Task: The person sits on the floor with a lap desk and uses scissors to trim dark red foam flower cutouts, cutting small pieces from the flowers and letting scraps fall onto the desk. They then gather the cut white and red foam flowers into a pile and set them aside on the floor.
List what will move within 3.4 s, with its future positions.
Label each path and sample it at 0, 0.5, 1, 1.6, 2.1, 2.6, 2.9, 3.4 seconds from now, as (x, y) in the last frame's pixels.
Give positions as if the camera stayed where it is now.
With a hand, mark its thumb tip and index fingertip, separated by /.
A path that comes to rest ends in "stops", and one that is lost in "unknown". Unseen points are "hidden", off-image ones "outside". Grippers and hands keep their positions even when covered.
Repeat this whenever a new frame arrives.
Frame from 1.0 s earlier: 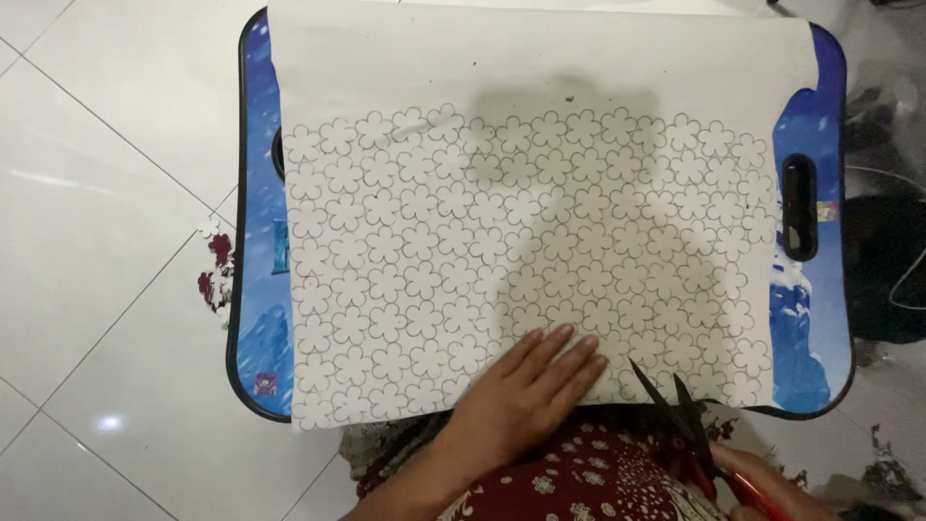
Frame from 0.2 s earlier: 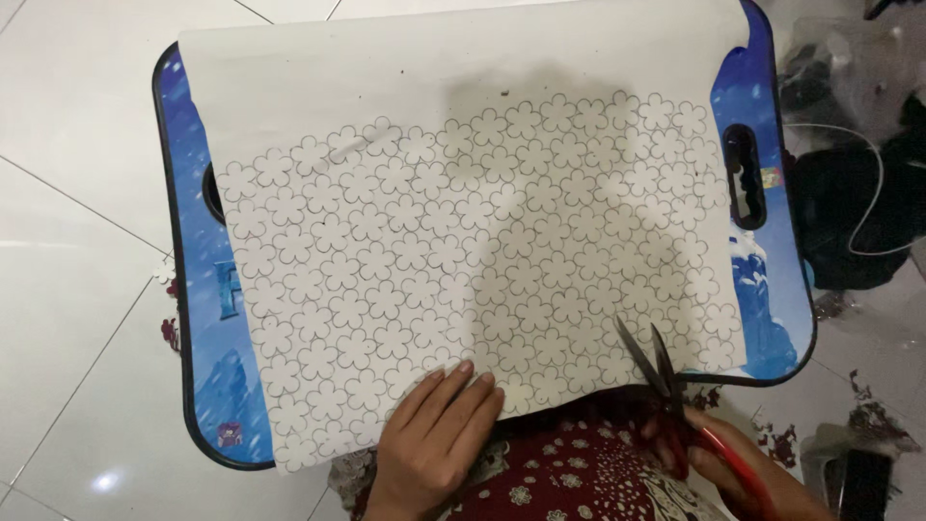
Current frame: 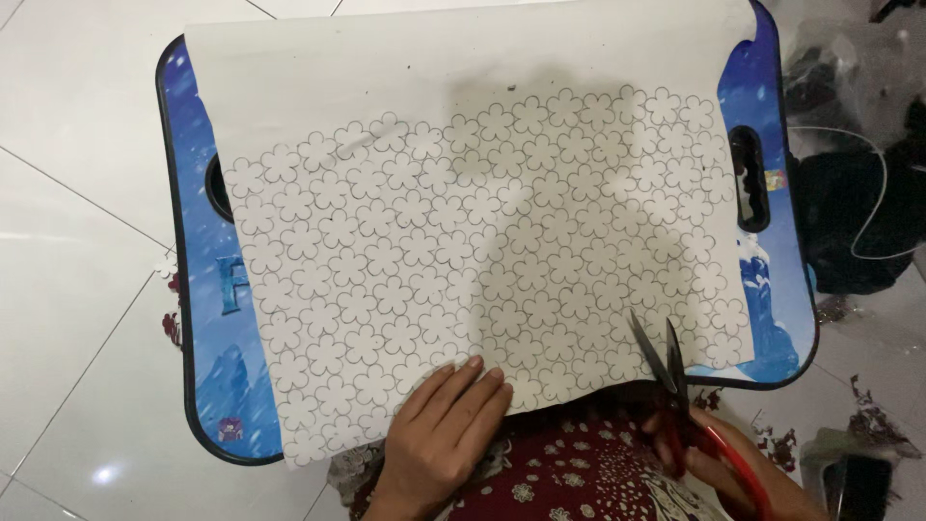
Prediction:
white foam sheet with flower outlines: (480, 217) (477, 213) (445, 227) (425, 240) (335, 253) (343, 267) stops
red-handled scissors: (683, 411) (639, 451) (635, 468) outside (715, 519) (755, 404) (755, 379) (740, 373)
left hand: (499, 402)/(505, 386) (518, 410)/(527, 387) (516, 427)/(535, 397) (473, 451)/(494, 420) (329, 518)/(328, 482) (597, 459)/(607, 381) (575, 432)/(622, 369) (571, 446)/(611, 393)
right hand: (680, 435)/(662, 426) (639, 485)/(632, 434) (639, 496)/(623, 454) outside outside (769, 461)/(741, 421) (769, 418)/(766, 404) (747, 413)/(750, 399)

